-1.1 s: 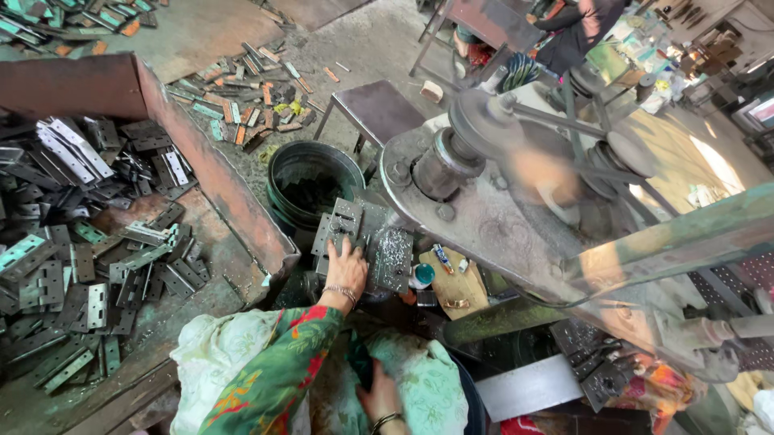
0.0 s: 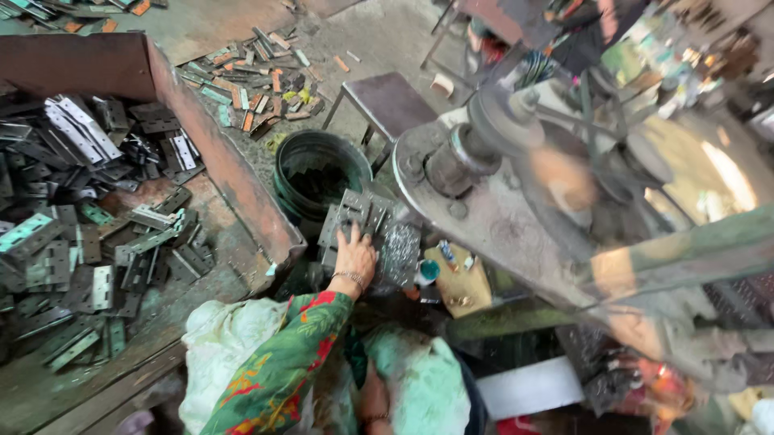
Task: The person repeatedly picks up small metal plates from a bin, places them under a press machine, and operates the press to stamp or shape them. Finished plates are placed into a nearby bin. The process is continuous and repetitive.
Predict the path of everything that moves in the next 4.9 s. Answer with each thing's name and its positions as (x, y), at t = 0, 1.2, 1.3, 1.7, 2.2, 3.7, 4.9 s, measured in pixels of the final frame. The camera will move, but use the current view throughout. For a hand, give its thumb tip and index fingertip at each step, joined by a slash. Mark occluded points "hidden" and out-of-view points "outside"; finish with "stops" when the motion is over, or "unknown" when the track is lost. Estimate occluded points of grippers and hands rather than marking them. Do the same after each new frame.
dark metal hinge plate: hidden hidden (92, 277) (178, 231) (366, 226) (363, 221) (362, 229)
dark wrapped press lever handle: (356, 360) (368, 340) (366, 344) (361, 343) (363, 343) (349, 353) (362, 343)
left hand: (373, 250)/(365, 243) (122, 288)/(91, 276) (121, 288)/(88, 276) (196, 242)/(176, 221) (367, 283)/(367, 269) (362, 255)/(355, 249) (352, 278)/(348, 270)
right hand: (346, 381)/(365, 351) (368, 361)/(382, 339) (367, 363)/(380, 341) (360, 366)/(375, 341) (359, 368)/(375, 344) (345, 379)/(364, 353) (359, 366)/(375, 340)

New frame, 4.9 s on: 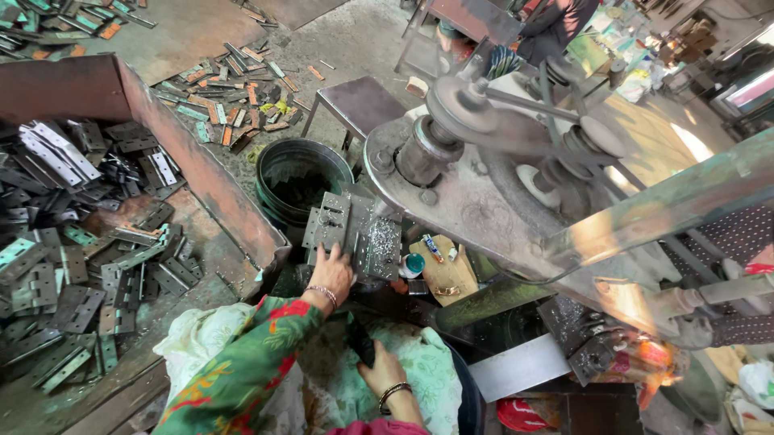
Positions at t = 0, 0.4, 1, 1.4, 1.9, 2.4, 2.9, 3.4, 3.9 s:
dark metal hinge plate: (354, 230) (356, 229) (379, 256) (357, 230) (362, 225) stops
dark wrapped press lever handle: (360, 341) (362, 338) (359, 336) (359, 336) (363, 350) (360, 343) (357, 351) (353, 355) (359, 343)
left hand: (347, 278)/(343, 271) (346, 285)/(345, 275) (357, 255)/(355, 243) (356, 281)/(349, 269) (358, 259)/(355, 256) (356, 258)/(352, 253) (363, 261)/(359, 256) (354, 250)/(351, 246) (357, 255)/(351, 249)
right hand: (360, 365)/(374, 339) (360, 361)/(377, 338) (388, 270)/(397, 260) (364, 303)/(369, 282) (361, 372)/(378, 338) (360, 366)/(374, 337) (352, 378)/(370, 349) (354, 377)/(369, 348) (358, 368)/(372, 342)

